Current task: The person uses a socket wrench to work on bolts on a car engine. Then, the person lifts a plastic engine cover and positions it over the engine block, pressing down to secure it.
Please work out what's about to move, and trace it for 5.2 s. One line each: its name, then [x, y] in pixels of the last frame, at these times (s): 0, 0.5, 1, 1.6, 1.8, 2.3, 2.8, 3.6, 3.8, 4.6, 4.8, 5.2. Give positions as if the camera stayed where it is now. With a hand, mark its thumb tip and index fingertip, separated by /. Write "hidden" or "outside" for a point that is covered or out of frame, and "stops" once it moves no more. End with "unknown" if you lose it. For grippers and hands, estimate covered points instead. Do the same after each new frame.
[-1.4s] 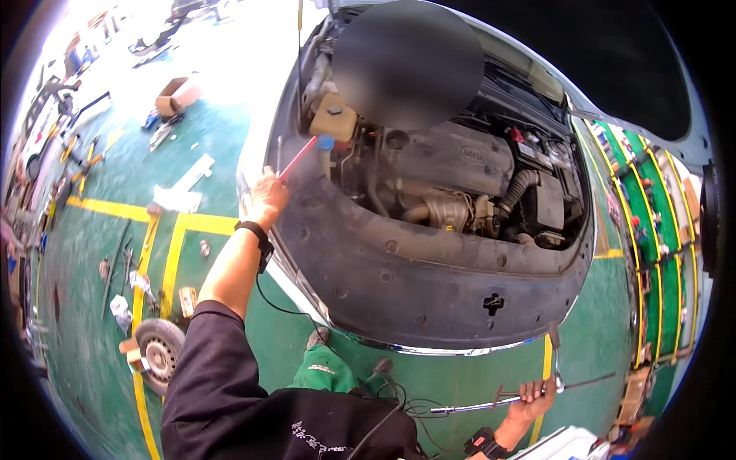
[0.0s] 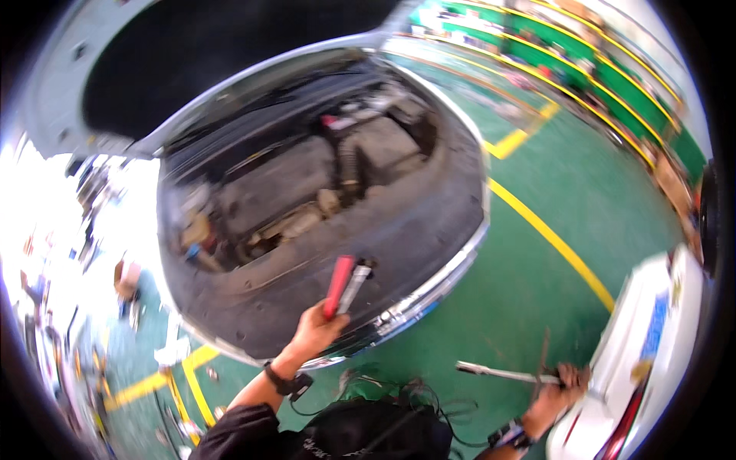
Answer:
red-handled T socket wrench: [343, 290] [436, 245] [514, 194] [561, 163] [564, 151] [596, 136] [577, 131] [593, 202] [595, 203] [598, 201] [602, 215] [609, 278]
long chrome socket wrench: [517, 375] [557, 291] [588, 239] [604, 208] [604, 195] [603, 153] [580, 128] [596, 179] [597, 179] [602, 180] [604, 191] [602, 257]
dark metal T-handle wrench: [543, 366] [580, 273] [603, 230] [616, 200] [614, 187] [615, 146] [580, 118] [588, 162] [589, 158] [592, 158] [592, 163] [587, 236]
left hand: [346, 317]/[343, 310] [446, 265]/[439, 257] [523, 208]/[514, 203] [572, 175]/[568, 175] [574, 161]/[571, 162] [596, 139]/[593, 138] [581, 134]/[577, 135] [603, 201]/[594, 203] [604, 203]/[598, 204] [606, 201]/[600, 203] [610, 210]/[603, 212] [609, 261]/[609, 263]
right hand: [586, 365]/[577, 380] [607, 282]/[599, 294] [610, 231]/[611, 230] [629, 192]/[629, 199] [627, 178]/[628, 185] [616, 136]/[617, 142] [575, 113]/[570, 113] [587, 168]/[590, 169] [587, 165]/[590, 166] [592, 169]/[595, 170] [595, 177]/[597, 181] [593, 245]/[596, 257]

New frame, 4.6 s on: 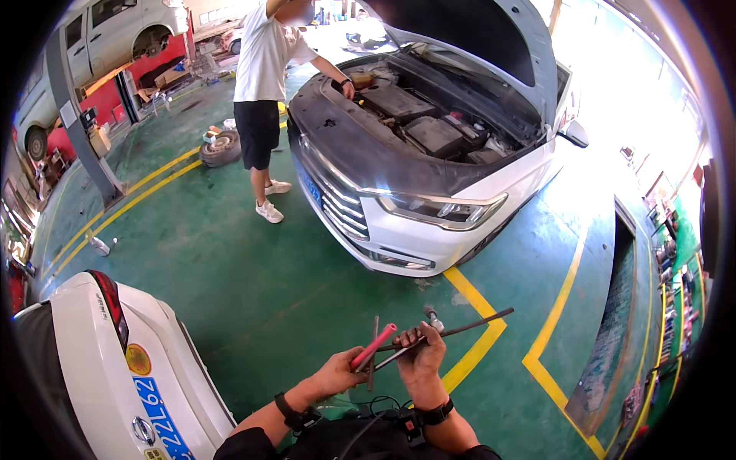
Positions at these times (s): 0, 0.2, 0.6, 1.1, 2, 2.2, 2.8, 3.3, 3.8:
red-handled T socket wrench: [373, 348] [340, 332] [250, 296] [158, 232] [117, 183] [118, 177] [146, 138] [160, 116] [163, 115]
long chrome socket wrench: [403, 351] [372, 328] [277, 281] [173, 219] [129, 176] [131, 172] [159, 131] [171, 115] [168, 114]
dark metal T-handle wrench: [449, 331] [424, 302] [305, 243] [213, 191] [145, 155] [142, 144] [169, 117] [186, 107] [185, 102]
left hand: [370, 374]/[371, 358] [347, 362]/[349, 350] [271, 315]/[268, 313] [177, 236]/[174, 235] [128, 189]/[127, 187] [128, 180]/[126, 182] [148, 139]/[149, 139] [161, 116]/[162, 115] [162, 116]/[163, 114]
right hand: [423, 323]/[423, 335] [395, 301]/[390, 312] [291, 246]/[279, 256] [203, 192]/[200, 206] [139, 155]/[139, 164] [135, 144]/[136, 153] [162, 118]/[161, 125] [179, 111]/[179, 116] [178, 106]/[180, 109]

